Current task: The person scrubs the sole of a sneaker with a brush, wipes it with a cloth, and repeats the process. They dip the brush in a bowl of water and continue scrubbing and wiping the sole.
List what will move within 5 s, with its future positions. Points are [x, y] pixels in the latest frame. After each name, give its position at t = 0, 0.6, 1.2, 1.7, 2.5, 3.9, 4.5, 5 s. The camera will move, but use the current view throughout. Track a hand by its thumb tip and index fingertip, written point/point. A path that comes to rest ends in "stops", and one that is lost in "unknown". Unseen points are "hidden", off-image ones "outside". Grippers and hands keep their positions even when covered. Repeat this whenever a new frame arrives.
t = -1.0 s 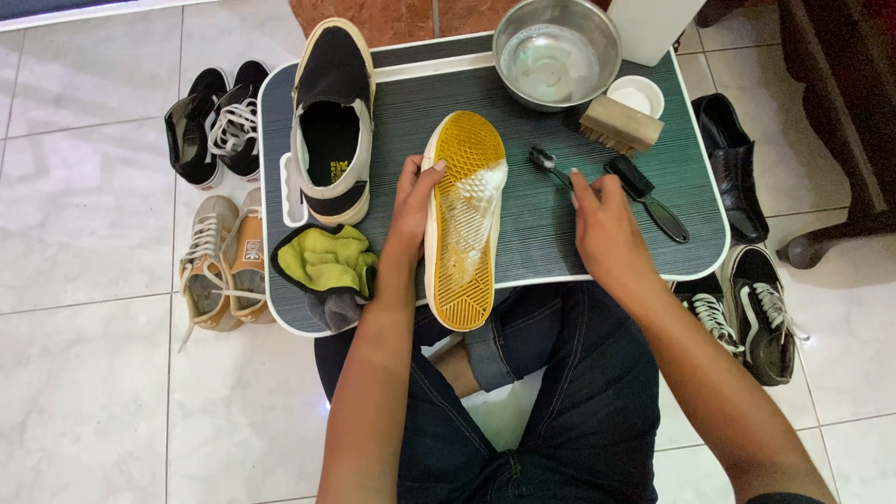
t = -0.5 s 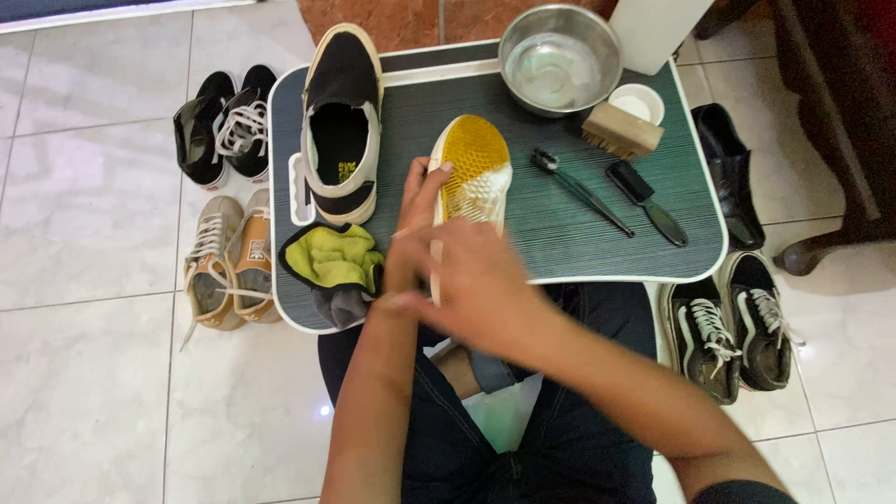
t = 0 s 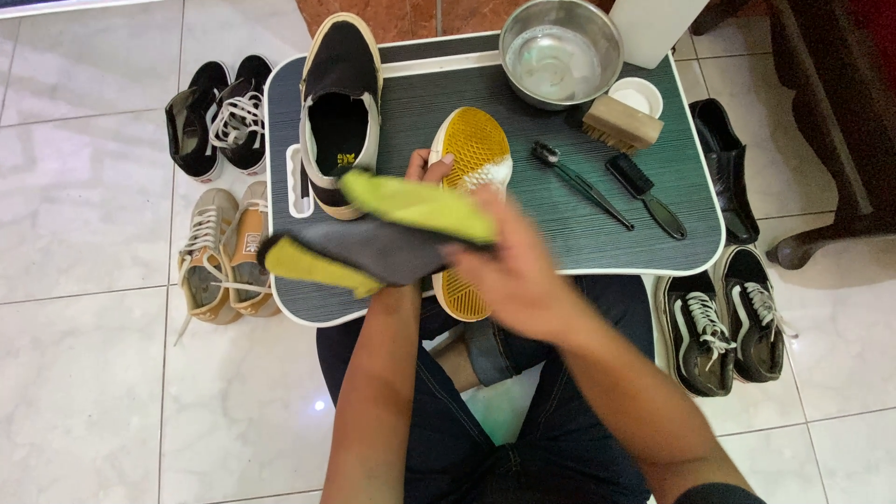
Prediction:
sneaker with yellow sole: [469, 189] [464, 217] [469, 205] [468, 219] stops
yellow-green and gray cloth: [381, 232] [485, 179] [471, 248] [495, 164] [484, 226] [479, 223] [488, 233] [498, 229]
left hand: [443, 174]/[440, 176] [453, 157]/[445, 159] [449, 158]/[445, 159] [436, 154]/[441, 166] [454, 157]/[449, 162] stops
right hand: [464, 251]/[469, 195] [475, 196]/[486, 151] [464, 274]/[465, 249] [499, 176]/[502, 161] [484, 250]/[500, 233] [466, 234]/[491, 226] [472, 247]/[505, 246] [484, 237]/[516, 235]

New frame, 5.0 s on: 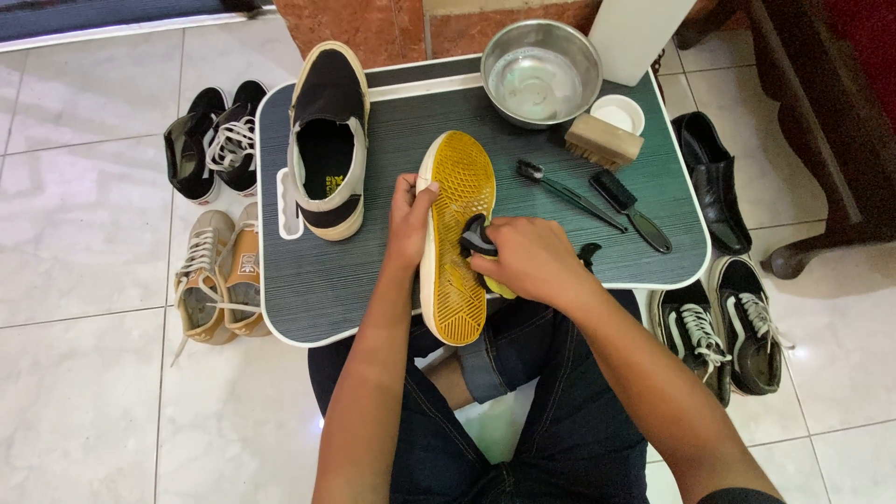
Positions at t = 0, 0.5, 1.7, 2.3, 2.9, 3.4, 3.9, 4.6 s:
yellow-green and gray cloth: [482, 248] [481, 252] [469, 218] [438, 236] [489, 179] [495, 178] [469, 231] [489, 182]
left hand: [439, 184]/[433, 185] [439, 184]/[433, 185] [435, 179]/[433, 183] [413, 178]/[418, 184] [419, 179]/[430, 187] [420, 177]/[429, 185] [423, 175]/[427, 184] [435, 178]/[431, 184]
right hand: [468, 256]/[501, 253] [466, 272]/[498, 262] [472, 239]/[474, 223] [435, 254]/[441, 236] [499, 192]/[508, 171] [500, 195]/[493, 173] [480, 254]/[460, 232] [490, 200]/[485, 180]

